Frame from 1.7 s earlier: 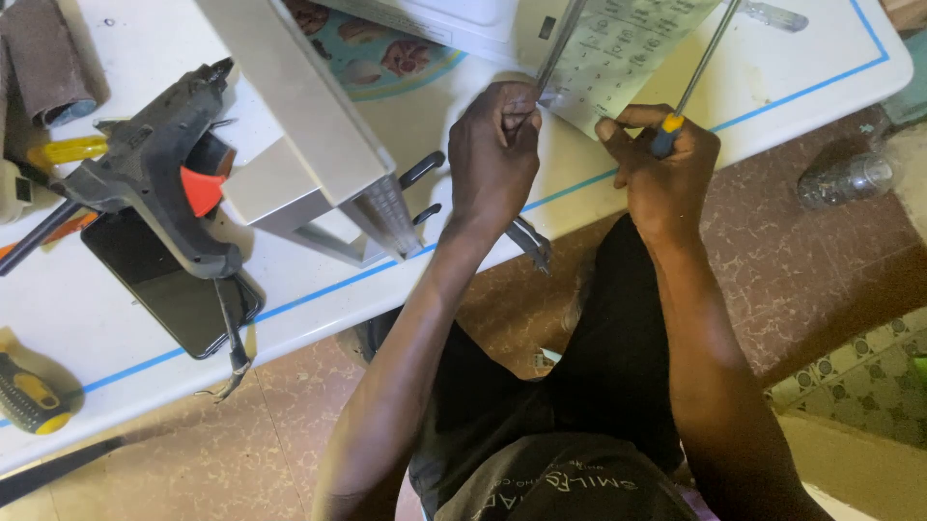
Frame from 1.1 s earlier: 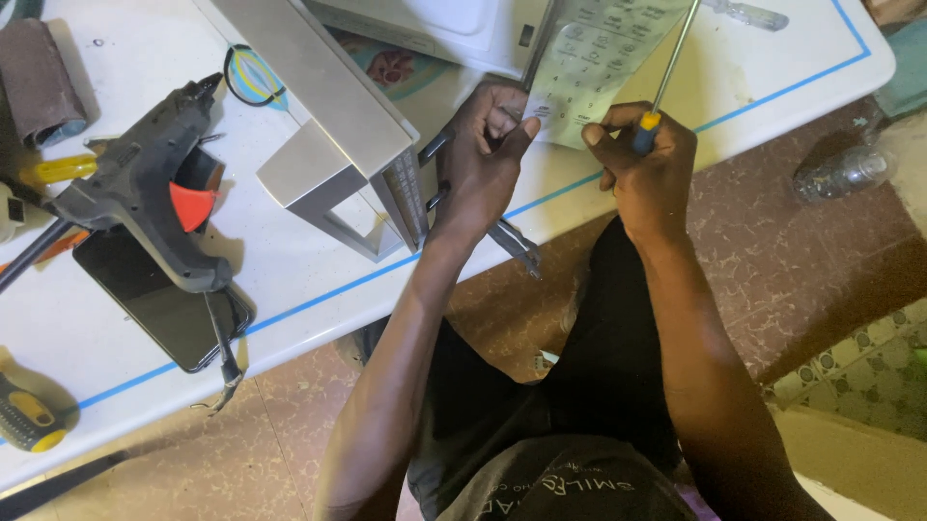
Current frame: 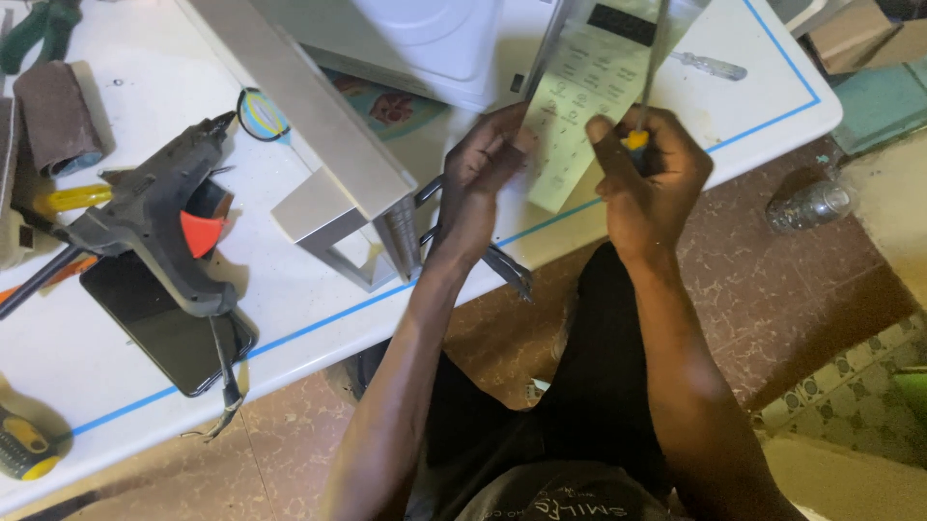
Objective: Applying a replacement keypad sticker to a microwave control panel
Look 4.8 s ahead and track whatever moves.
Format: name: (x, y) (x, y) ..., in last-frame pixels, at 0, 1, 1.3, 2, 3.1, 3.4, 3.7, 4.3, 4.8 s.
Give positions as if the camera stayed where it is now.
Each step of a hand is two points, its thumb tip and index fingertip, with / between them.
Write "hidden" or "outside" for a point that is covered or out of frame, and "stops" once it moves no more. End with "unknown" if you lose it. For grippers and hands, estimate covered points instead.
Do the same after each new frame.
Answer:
keypad sticker with display window: (587, 90) (584, 88) (558, 74) (530, 88) (525, 86) (537, 78) (536, 61) stops
blue and yellow screwdriver: (637, 135) (618, 179) (654, 186) (717, 153) (717, 71) stops
left hand: (523, 138)/(531, 104) (587, 179)/(535, 83) (558, 146)/(528, 87) (523, 135)/(519, 102) (513, 136)/(504, 101) (534, 137)/(516, 98) (526, 134)/(524, 118) (527, 134)/(523, 125) (522, 138)/(515, 105)
right hand: (596, 128)/(609, 129) (606, 162)/(595, 145) (660, 162)/(641, 159) (640, 146)/(663, 117) (525, 137)/(636, 94) (534, 132)/(607, 100) (671, 93)/(681, 41) (670, 52)/(688, 26) (615, 39)/(670, 37)

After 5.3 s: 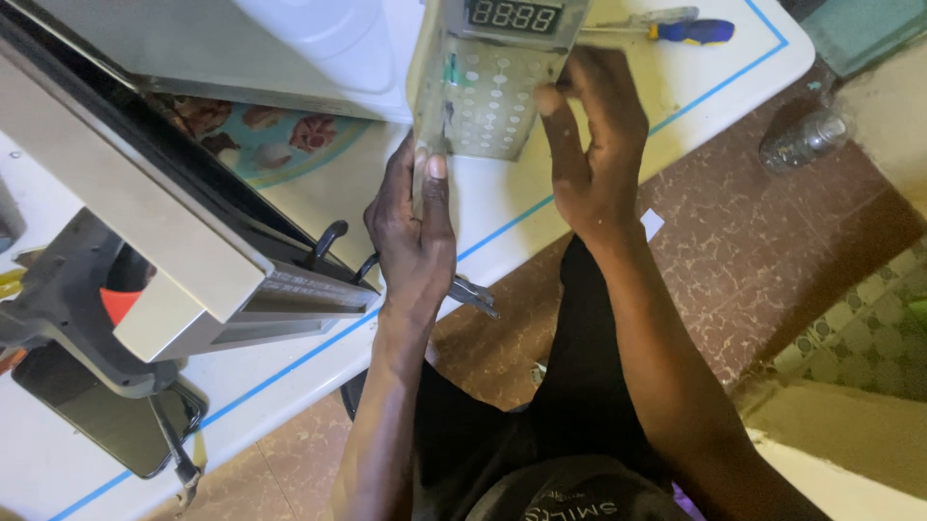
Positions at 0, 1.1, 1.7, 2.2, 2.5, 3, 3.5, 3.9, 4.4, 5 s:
keypad sticker with display window: (427, 80) (483, 79) (514, 93) (479, 82) (475, 82) (481, 83) (471, 73) (440, 87) (425, 87) (430, 90)
left hand: (430, 162)/(422, 124) (477, 205)/(459, 157) (546, 219)/(465, 150) (550, 98)/(439, 17) (539, 87)/(442, 19) (558, 123)/(452, 44) (506, 160)/(442, 87) (454, 169)/(443, 116) (426, 163)/(440, 113) (430, 169)/(443, 121)
right hand: (546, 96)/(540, 52) (482, 182)/(505, 163) (500, 212)/(517, 185) (498, 222)/(495, 187) (520, 222)/(506, 213) (532, 232)/(522, 216) (543, 178)/(556, 155) (497, 147)/(533, 127) (450, 160)/(557, 73) (512, 155)/(523, 110)

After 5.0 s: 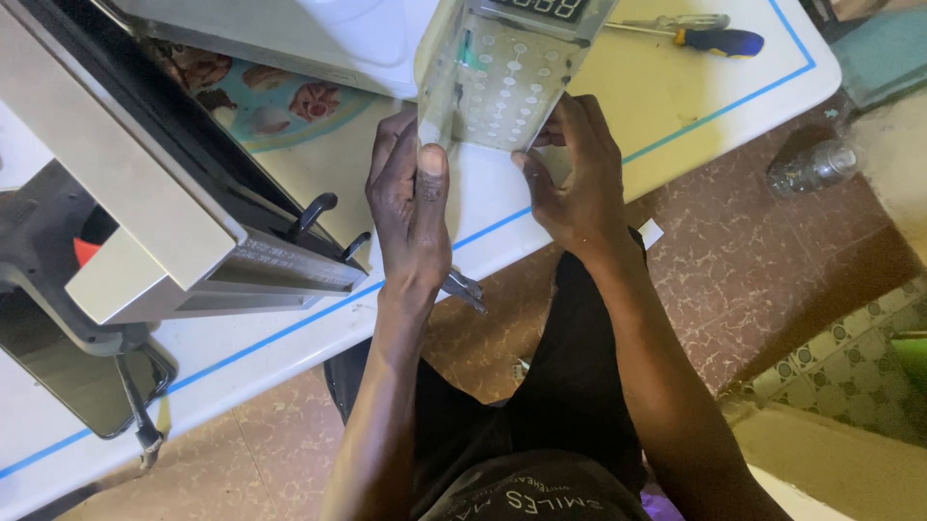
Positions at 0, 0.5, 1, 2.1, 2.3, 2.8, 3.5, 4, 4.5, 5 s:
keypad sticker with display window: (439, 69) (442, 72) (445, 75) (444, 80) (438, 80) (442, 79) (457, 84) (458, 80) (453, 84) (451, 81)
left hand: (430, 153)/(450, 104) (432, 150)/(444, 103) (430, 155)/(446, 109) (437, 158)/(458, 122) (435, 156)/(458, 123) (437, 158)/(460, 123) (458, 154)/(441, 97) (458, 154)/(444, 96) (457, 151)/(446, 102) (457, 150)/(458, 111)
right hand: (517, 149)/(534, 102) (472, 146)/(575, 75) (454, 141)/(554, 83) (449, 134)/(549, 84) (450, 137)/(550, 74) (455, 142)/(554, 76) (523, 162)/(532, 118) (522, 160)/(535, 113) (489, 154)/(536, 123) (480, 146)/(542, 91)

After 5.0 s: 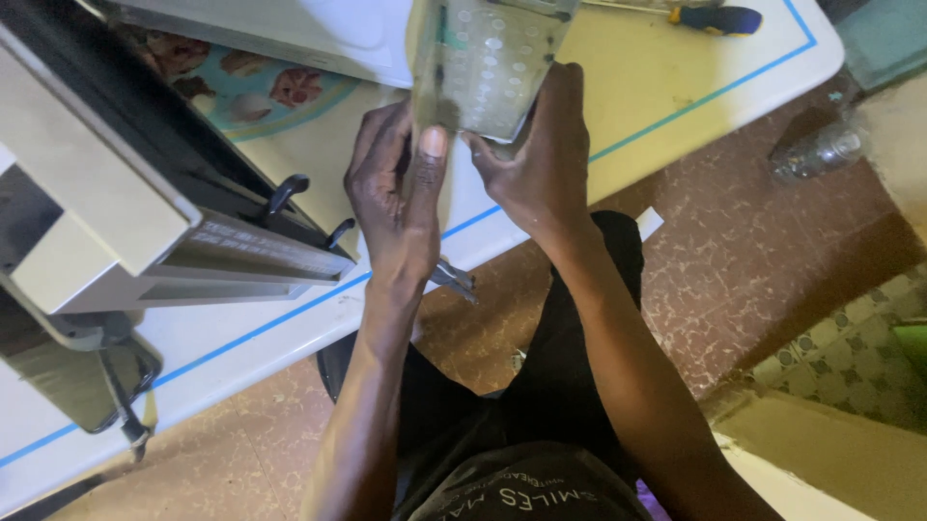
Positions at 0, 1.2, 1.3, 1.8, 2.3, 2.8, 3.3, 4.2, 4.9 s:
keypad sticker with display window: (426, 61) (423, 58) (418, 60) (414, 60) (417, 59) (486, 57) (500, 45) (487, 21) (496, 23)
left hand: (433, 134)/(436, 93) (427, 137)/(445, 108) (428, 136)/(446, 107) (431, 136)/(451, 104) (431, 134)/(454, 108) (446, 170)/(433, 75) (461, 131)/(416, 87) (455, 142)/(401, 81) (519, 121)/(423, 44)
right hand: (466, 131)/(528, 73) (435, 120)/(544, 56) (442, 115)/(542, 52) (446, 115)/(550, 50) (435, 128)/(552, 54) (495, 153)/(538, 67) (525, 120)/(571, 81) (523, 26)/outside (530, 38)/outside

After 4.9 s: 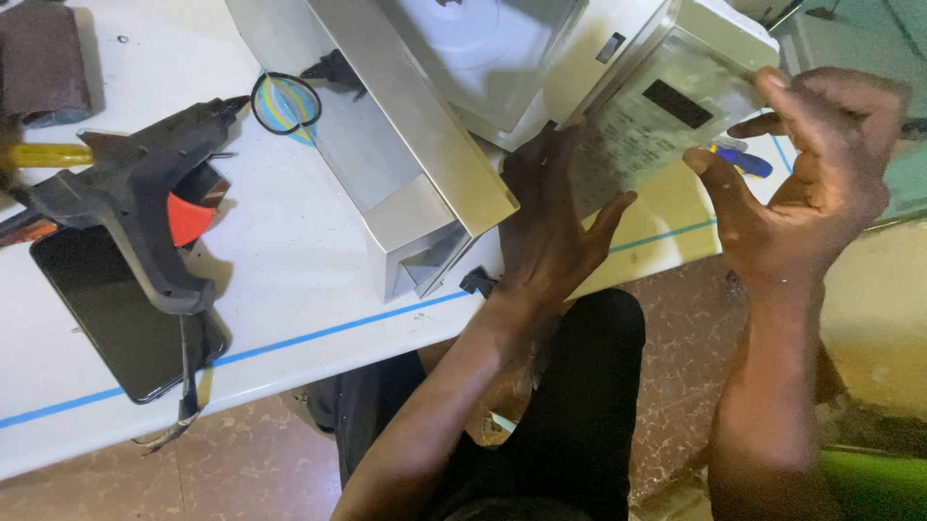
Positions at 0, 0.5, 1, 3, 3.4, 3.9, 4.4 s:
keypad sticker with display window: (655, 127) (659, 124) (650, 131) (667, 122) (668, 117) stops
clear-handled tester screwdriver: (720, 142) (720, 142) hidden (668, 212) (615, 184) (627, 203) (620, 193)
left hand: (629, 199)/(576, 125) (632, 190)/(592, 126) (634, 191)/(579, 122) (632, 163)/(631, 125) (618, 156)/(586, 107) (626, 170)/(601, 118) (611, 168)/(593, 113)
right hand: (693, 145)/(770, 85) (691, 136)/(757, 75) (723, 148)/(741, 120) (659, 161)/(650, 130) (628, 139)/(658, 174) (641, 149)/(631, 159) (611, 149)/(613, 177)

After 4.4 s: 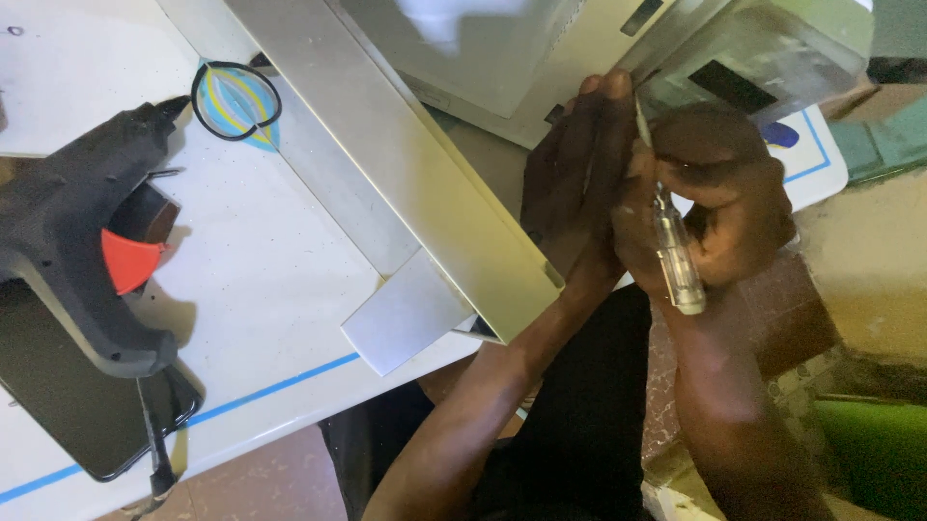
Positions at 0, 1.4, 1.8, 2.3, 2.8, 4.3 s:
clear-handled tester screwdriver: (666, 220) (694, 223) (676, 214) (691, 208) (674, 205) (682, 213)
left hand: (635, 166)/(615, 102) (662, 156)/(656, 114) (645, 150)/(602, 87) (641, 158)/(605, 97) (636, 160)/(602, 96) (648, 153)/(608, 97)
right hand: (641, 149)/(642, 182) (685, 152)/(682, 125) (644, 129)/(638, 164) (658, 130)/(638, 165) (664, 130)/(672, 160) (628, 114)/(629, 154)

